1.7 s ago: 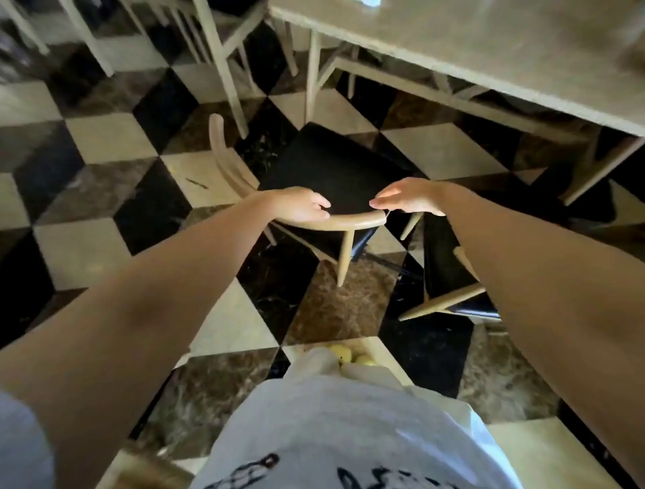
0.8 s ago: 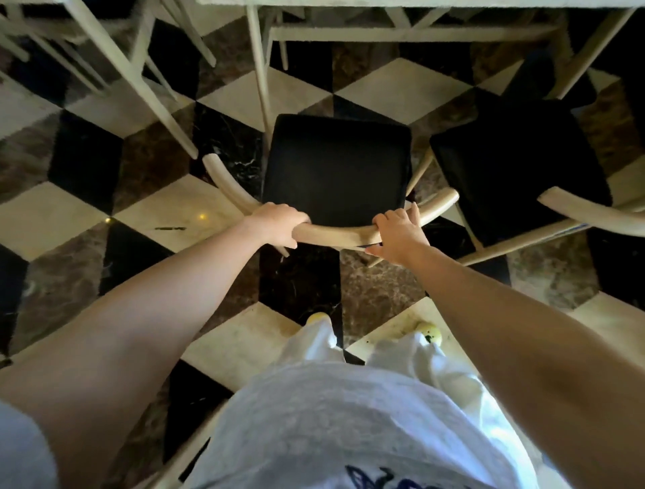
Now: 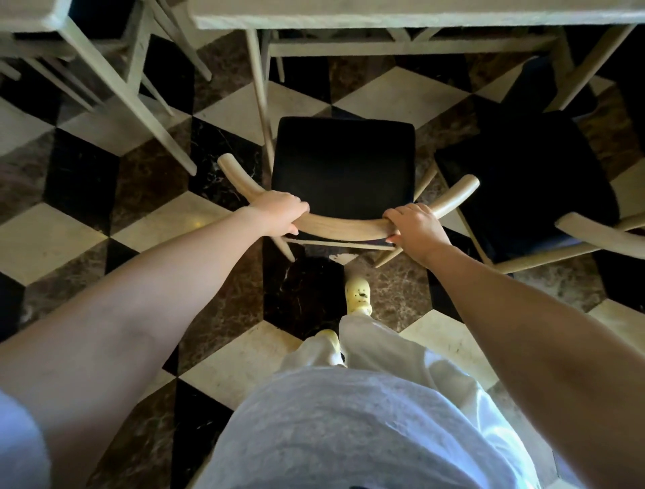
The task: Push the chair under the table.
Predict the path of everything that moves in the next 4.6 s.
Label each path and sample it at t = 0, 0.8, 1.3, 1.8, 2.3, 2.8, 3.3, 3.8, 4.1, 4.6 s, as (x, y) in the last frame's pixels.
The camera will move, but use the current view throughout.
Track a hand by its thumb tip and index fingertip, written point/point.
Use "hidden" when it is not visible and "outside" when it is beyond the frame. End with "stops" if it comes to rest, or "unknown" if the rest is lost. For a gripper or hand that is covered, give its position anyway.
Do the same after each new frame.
wooden chair with black seat: (345, 189) (347, 133) (343, 107) (341, 99) (334, 102) (333, 105) (327, 108) stops
wooden chair with black seat: (534, 192) (534, 192) (534, 192) (534, 192) (534, 192) (534, 192) (534, 192) (534, 192) (543, 182) (531, 191)
left hand: (297, 228)/(303, 209) (317, 126)/(320, 109) (314, 96)/(314, 77) (309, 83)/(312, 67) (294, 92)/(299, 77) (295, 102)/(297, 79) (344, 145)/(329, 122) (503, 194)/(484, 177) outside/(626, 202) outside
right hand: (388, 237)/(387, 216) (406, 122)/(403, 107) (403, 86)/(401, 69) (395, 75)/(394, 60) (380, 88)/(379, 74) (376, 100)/(376, 82) (386, 123)/(406, 98) (538, 201)/(556, 183) outside outside

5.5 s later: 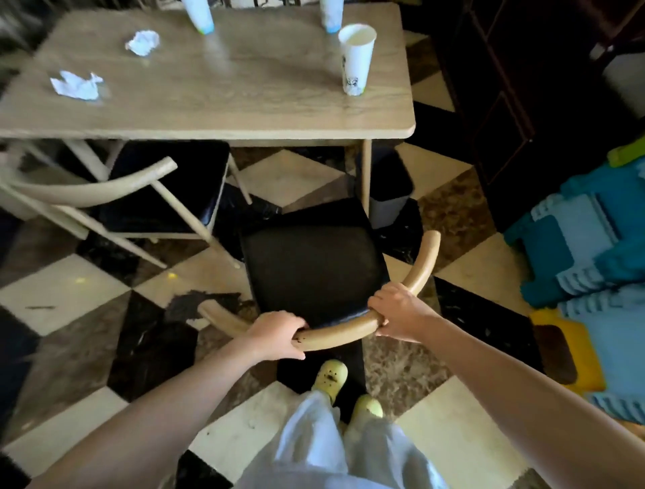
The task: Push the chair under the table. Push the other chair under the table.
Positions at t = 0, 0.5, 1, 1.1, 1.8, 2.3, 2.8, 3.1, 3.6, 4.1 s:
wooden chair with black seat: (317, 282) (311, 269) (301, 229) (299, 218) (294, 192) (301, 190) (290, 188) (287, 184) (287, 174) (343, 147)
left hand: (308, 351)/(308, 325) (282, 332)/(285, 315) (253, 262)/(263, 252) (251, 245)/(261, 237) (248, 189)/(258, 180) (250, 201)/(263, 188) (242, 206)/(248, 186) (276, 204)/(272, 192) (345, 182)/(335, 179) (481, 153)/(471, 158)
right hand: (371, 328)/(371, 308) (367, 303)/(364, 290) (341, 260)/(342, 248) (337, 249)/(339, 236) (322, 198)/(324, 184) (322, 197)/(324, 186) (313, 198)/(312, 185) (324, 204)/(322, 174) (384, 206)/(382, 204) (492, 179)/(493, 184)

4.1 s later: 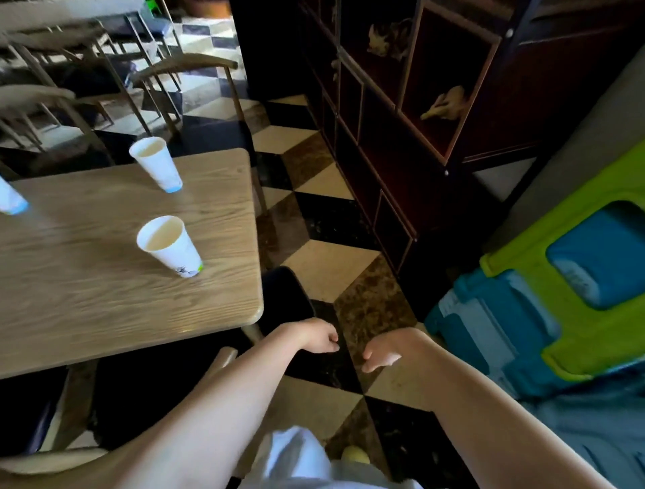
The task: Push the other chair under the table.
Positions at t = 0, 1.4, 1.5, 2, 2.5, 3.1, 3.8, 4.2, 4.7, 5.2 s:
wooden chair with black seat: (197, 116) (197, 116) (197, 116) (197, 116) (197, 116) (206, 130) (204, 133) (206, 129) (208, 132) (199, 148)
left hand: (338, 344)/(335, 338) (309, 155)/(308, 163) (302, 150)/(300, 157) (258, 109)/(257, 117) (232, 74)/(232, 82) (215, 58)/(215, 70) (211, 57)/(211, 70) (208, 61)/(206, 66) (214, 65)/(212, 69) (208, 76)/(206, 81)
right hand: (361, 368)/(371, 357) (324, 145)/(326, 151) (315, 139)/(317, 145) (271, 99)/(273, 106) (235, 58)/(238, 67) (192, 47)/(188, 54) (191, 63)/(188, 76) (186, 62)/(187, 68) (179, 68)/(181, 69) (170, 78)/(172, 80)

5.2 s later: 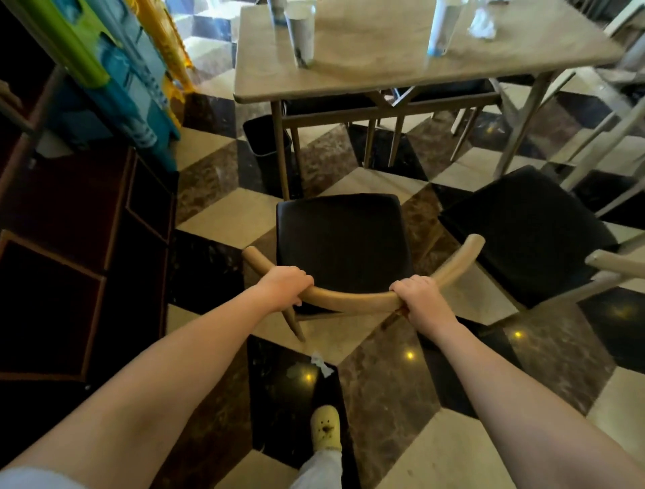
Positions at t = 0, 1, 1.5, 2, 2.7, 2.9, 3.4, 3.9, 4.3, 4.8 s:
wooden chair with black seat: (348, 257) (352, 163) (351, 156) (346, 153) stops
wooden chair with black seat: (539, 237) (539, 237) (539, 237) (539, 237) (539, 237) (539, 237) (538, 232) (524, 240) (533, 240) (534, 236)
left hand: (302, 296)/(309, 287) (322, 143)/(328, 142) (320, 133)/(325, 131) (343, 143)/(330, 120) (451, 267)/(435, 250) (514, 286)/(493, 281) outside outside outside outside
right hand: (397, 302)/(390, 292) (402, 142)/(387, 137) (399, 128)/(382, 123) (388, 137)/(393, 110) (497, 269)/(494, 243) (590, 300)/(579, 276) outside outside outside outside

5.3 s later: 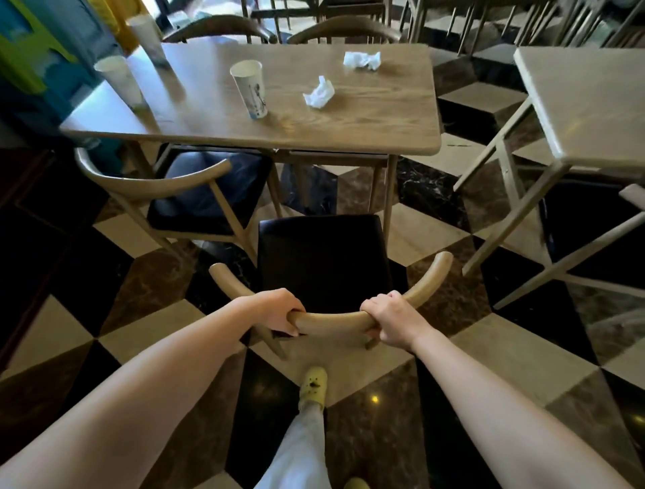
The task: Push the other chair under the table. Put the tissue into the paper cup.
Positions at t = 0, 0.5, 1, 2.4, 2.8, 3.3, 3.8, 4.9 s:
wooden chair with black seat: (324, 280) (325, 238) (326, 216) (320, 213) stops
crumpled white tissue: (319, 93) (319, 93) (319, 93) (319, 93) (319, 93) (319, 97) (320, 100) (357, 83)
crumpled white tissue: (362, 60) (362, 60) (362, 60) (362, 60) (362, 60) (362, 60) (362, 60) (350, 71)
white printed paper cup: (250, 89) (250, 89) (250, 89) (250, 89) (250, 89) (253, 86) (286, 70) (312, 56)
left hand: (299, 332)/(307, 316) (288, 241)/(297, 235) (287, 203)/(297, 199) (263, 167)/(266, 169) (262, 126)/(262, 127) (269, 87)/(245, 76) (294, 69)/(279, 54) (320, 52)/(306, 46)
right hand: (372, 324)/(364, 312) (351, 246)/(347, 235) (344, 212)/(341, 201) (331, 196)/(333, 197) (326, 130)/(334, 136) (316, 98)/(320, 87) (326, 94)/(323, 96) (359, 73)/(358, 72)

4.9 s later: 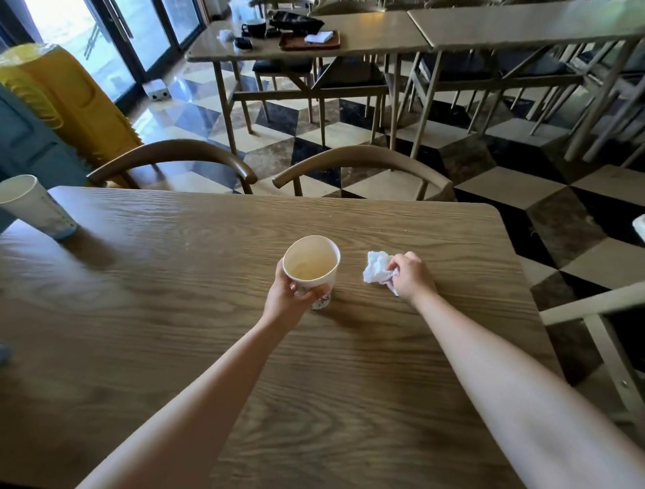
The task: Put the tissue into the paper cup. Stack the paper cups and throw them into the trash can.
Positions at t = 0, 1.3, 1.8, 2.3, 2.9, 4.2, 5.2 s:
crumpled white tissue: (388, 277) outside outside outside outside outside outside
crumpled white tissue: (378, 267) outside outside outside outside outside outside
white printed paper cup: (312, 270) outside outside outside outside outside outside
left hand: (331, 291)/(302, 255) outside outside outside outside outside outside
right hand: (395, 275)/(391, 270) outside outside outside outside outside outside

